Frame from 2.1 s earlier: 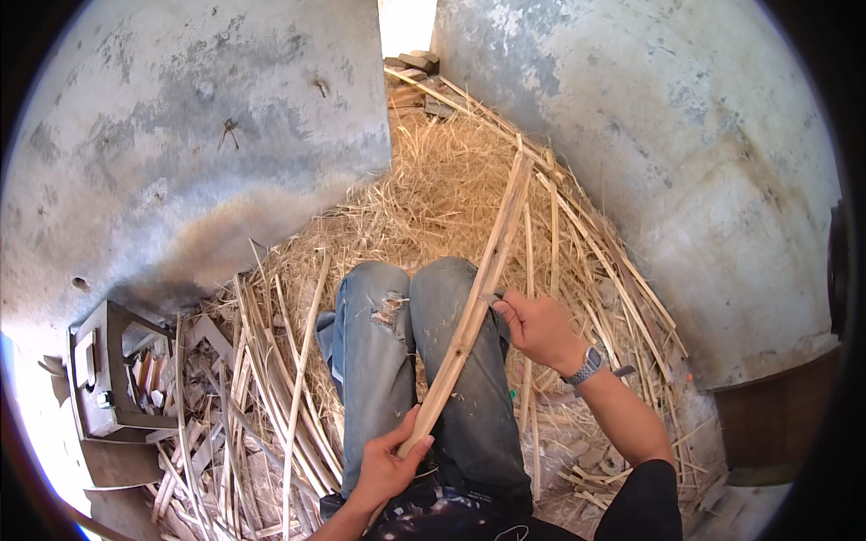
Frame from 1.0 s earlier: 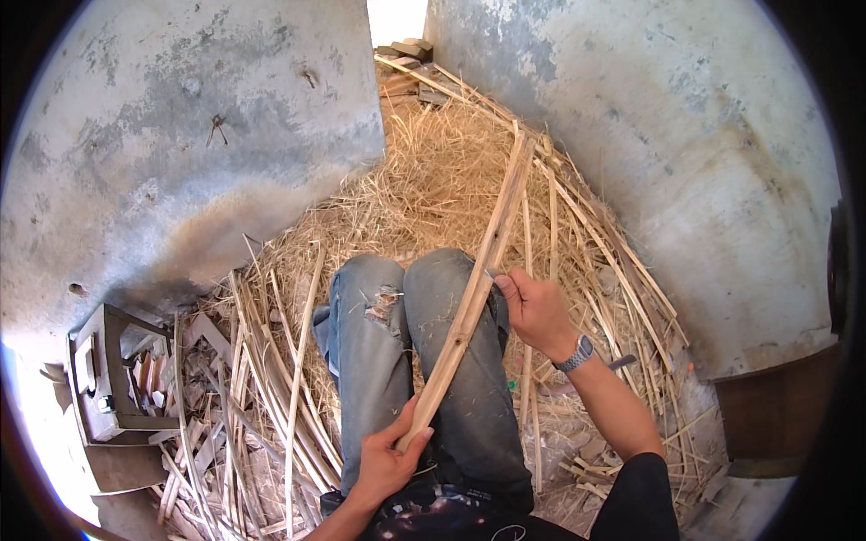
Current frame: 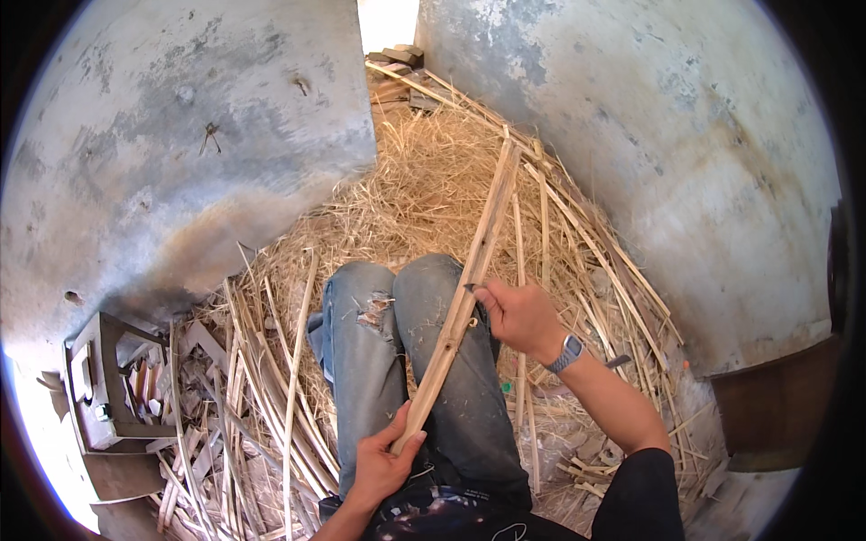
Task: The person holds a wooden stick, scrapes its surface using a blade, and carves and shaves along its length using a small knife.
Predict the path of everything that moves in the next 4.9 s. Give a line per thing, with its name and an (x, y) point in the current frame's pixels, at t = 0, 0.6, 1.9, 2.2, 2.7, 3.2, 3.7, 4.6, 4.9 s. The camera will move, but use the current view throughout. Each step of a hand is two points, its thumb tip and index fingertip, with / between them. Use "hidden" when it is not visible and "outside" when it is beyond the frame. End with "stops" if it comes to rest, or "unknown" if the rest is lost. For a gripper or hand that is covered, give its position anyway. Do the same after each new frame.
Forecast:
small knife with pink handle: (480, 291) (473, 354) (511, 267) (504, 256) (472, 336) (509, 269) (484, 310) (495, 285) (478, 329)
right hand: (480, 289)/(500, 299) (475, 346)/(489, 359) (512, 269)/(525, 286) (505, 258)/(520, 280) (475, 337)/(490, 347) (511, 274)/(503, 253) (502, 312)/(483, 298) (509, 291)/(494, 274) (491, 316)/(477, 305)

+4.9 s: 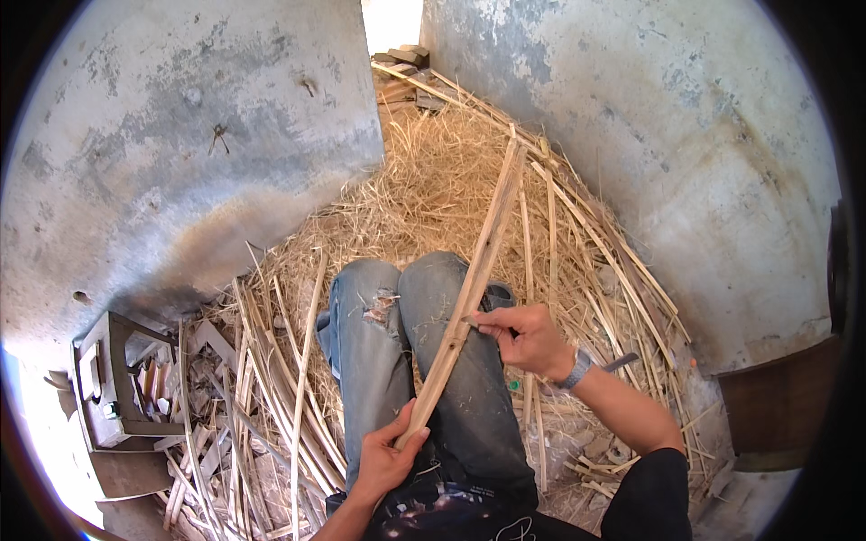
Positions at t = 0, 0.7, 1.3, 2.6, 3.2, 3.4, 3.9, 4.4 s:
long flat wooden stick: (464, 314) (464, 314) (468, 313) (476, 315) (486, 328) (487, 328) (477, 323) (476, 323)
small knife with pink handle: (484, 326) (490, 301) (503, 286) (496, 337) (501, 362) (512, 325) (487, 353) (489, 348)
left hand: (425, 433)/(412, 406) (426, 434)/(412, 408) (426, 434)/(414, 407) (428, 433)/(419, 405) (435, 443)/(439, 414) (439, 443)/(431, 413) (436, 440)/(421, 409) (436, 444)/(422, 415)
right hand: (498, 313)/(483, 302) (497, 309)/(486, 293) (506, 298)/(497, 284) (477, 345)/(478, 316) (490, 386)/(477, 353) (504, 334)/(496, 309) (488, 354)/(487, 338) (494, 358)/(484, 339)

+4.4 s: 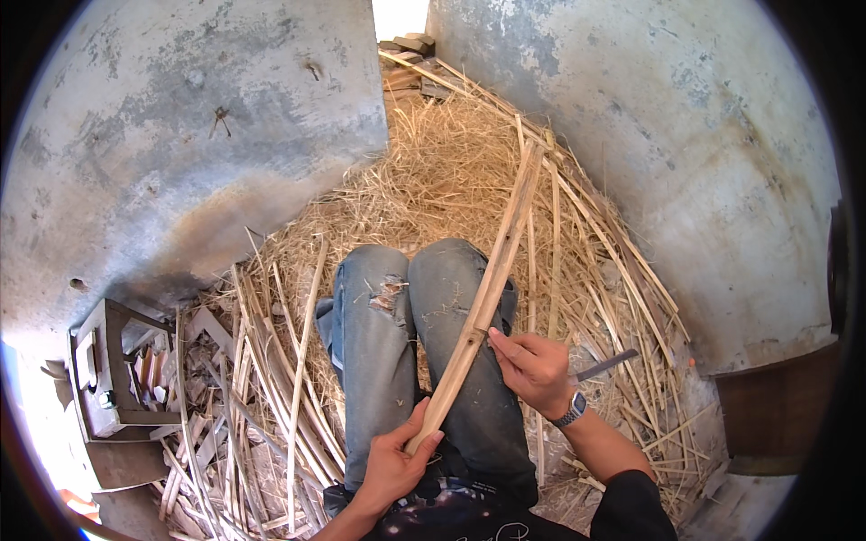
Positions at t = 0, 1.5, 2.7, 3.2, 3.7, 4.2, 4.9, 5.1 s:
long flat wooden stick: (482, 314) (477, 309) (478, 309) (471, 312) (473, 311) (466, 310) stops
small knife with pink handle: (497, 339) (510, 331) (528, 298) (496, 301) (507, 276) (466, 351) (505, 222) (492, 244)
left hand: (439, 436)/(425, 407) (442, 432)/(429, 400) (440, 430)/(428, 395) (436, 429)/(427, 397) (431, 429)/(431, 396) (422, 427)/(431, 398) stops
right hand: (501, 350)/(492, 331) (496, 330)/(492, 311) (522, 302)/(520, 286) (497, 299)/(495, 285) (506, 279)/(505, 265) (487, 345)/(465, 337) (512, 236)/(499, 225) (506, 246)/(489, 236)

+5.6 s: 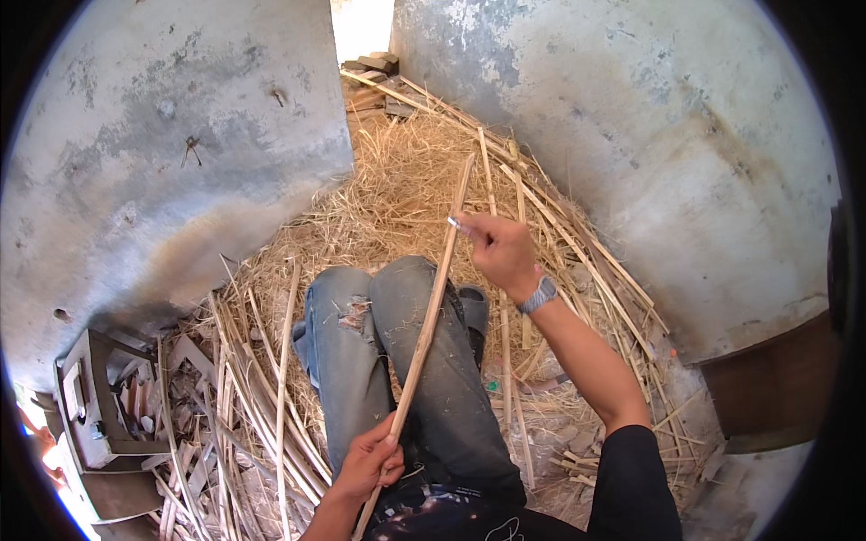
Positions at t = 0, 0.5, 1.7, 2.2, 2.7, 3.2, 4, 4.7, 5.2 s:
long flat wooden stick: (430, 322) (437, 326) (440, 323) (448, 317) stops
small knife with pink handle: (461, 227) (472, 228) (471, 232) (466, 292) (472, 283) (487, 273) (499, 320) (488, 343) (508, 288)
left hand: (397, 438)/(405, 409) (398, 437)/(405, 408) (409, 441)/(402, 409) stops
right hand: (479, 230)/(467, 219) (481, 238)/(467, 227) (484, 240)/(468, 229) (484, 295)/(461, 285) (484, 284)/(471, 274) (494, 292)/(479, 276) (483, 324)/(481, 302) (474, 335)/(477, 332) (506, 291)/(502, 278)

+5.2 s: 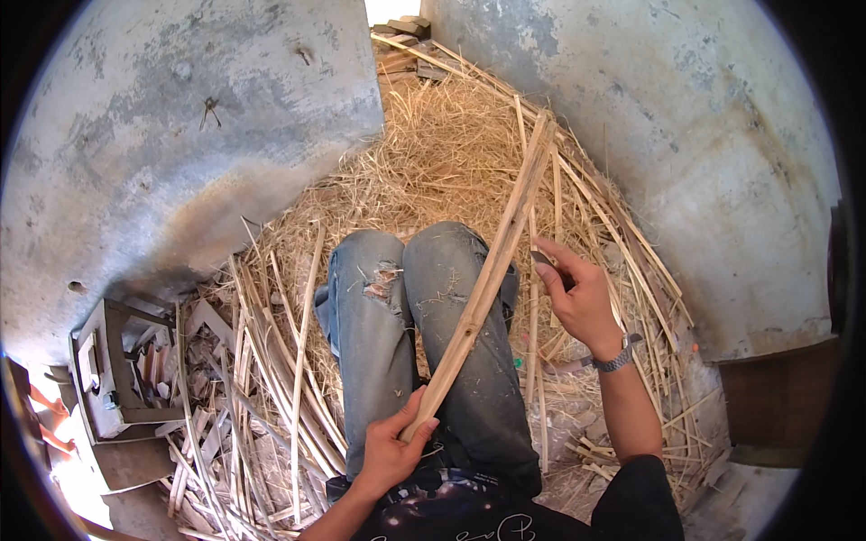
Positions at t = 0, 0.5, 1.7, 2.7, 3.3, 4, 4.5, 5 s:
small knife with pink handle: (545, 262) (528, 234) (503, 279) (504, 287) (506, 288) (522, 232) (510, 235) (502, 259)
right hand: (543, 265)/(539, 251) (530, 238)/(529, 228) (518, 275)/(508, 269) (509, 298)/(500, 290) (508, 301)/(499, 289) (524, 235)/(521, 224) (517, 238)/(509, 232) (514, 256)/(503, 251)

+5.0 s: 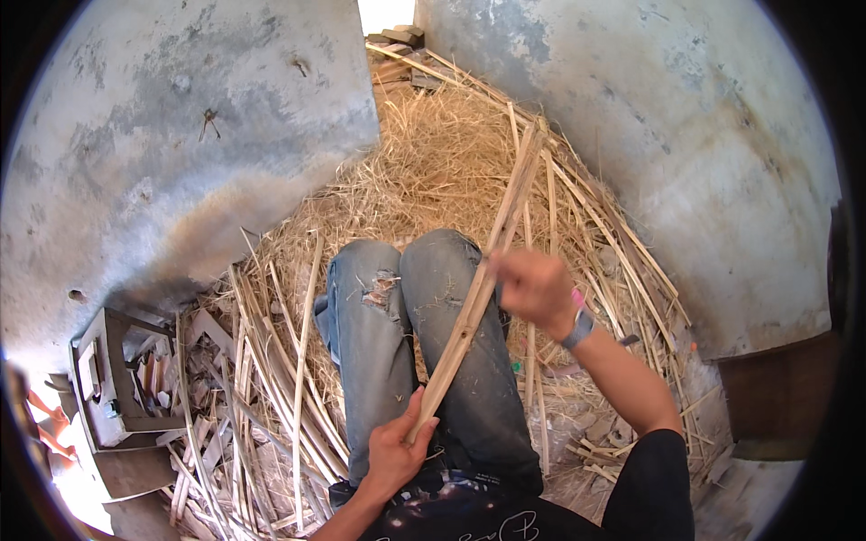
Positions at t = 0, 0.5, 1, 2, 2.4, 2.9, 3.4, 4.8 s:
long flat wooden stick: (478, 295) (477, 297) (481, 301) (479, 304) (484, 303) (453, 281) (420, 202) (403, 201)
small knife with pink handle: (497, 264) (490, 277) (485, 300) (505, 277) (500, 311) (511, 334) hidden (524, 213)
left hand: (435, 424)/(418, 389) (435, 422)/(419, 388) (433, 426)/(419, 394) (433, 425)/(419, 394) (435, 427)/(421, 394) (415, 413)/(398, 381) (407, 364)/(390, 319) (391, 252)/(404, 256)
right hand: (509, 261)/(497, 256) (504, 277)/(496, 279) (506, 298)/(493, 294) (511, 305)/(494, 301) (491, 320)/(494, 308) (489, 341)/(489, 330) (427, 143)/(441, 111) (533, 226)/(527, 230)

